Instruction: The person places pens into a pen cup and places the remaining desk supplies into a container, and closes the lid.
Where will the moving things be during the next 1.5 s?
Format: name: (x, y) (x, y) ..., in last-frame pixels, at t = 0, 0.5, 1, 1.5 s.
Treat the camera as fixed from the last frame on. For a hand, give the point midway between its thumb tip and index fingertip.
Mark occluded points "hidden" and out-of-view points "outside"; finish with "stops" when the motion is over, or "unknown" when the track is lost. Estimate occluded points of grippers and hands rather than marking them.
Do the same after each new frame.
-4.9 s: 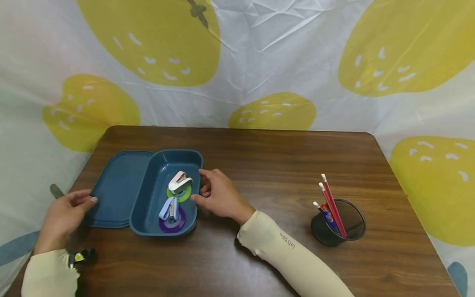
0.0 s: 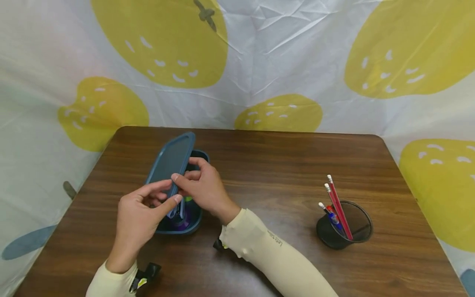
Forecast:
blue plastic container lid: (168, 172) (170, 177) (169, 178) (173, 185)
left hand: (182, 185) (164, 177) (148, 178) (153, 182)
right hand: (185, 166) (191, 168) (200, 168) (207, 174)

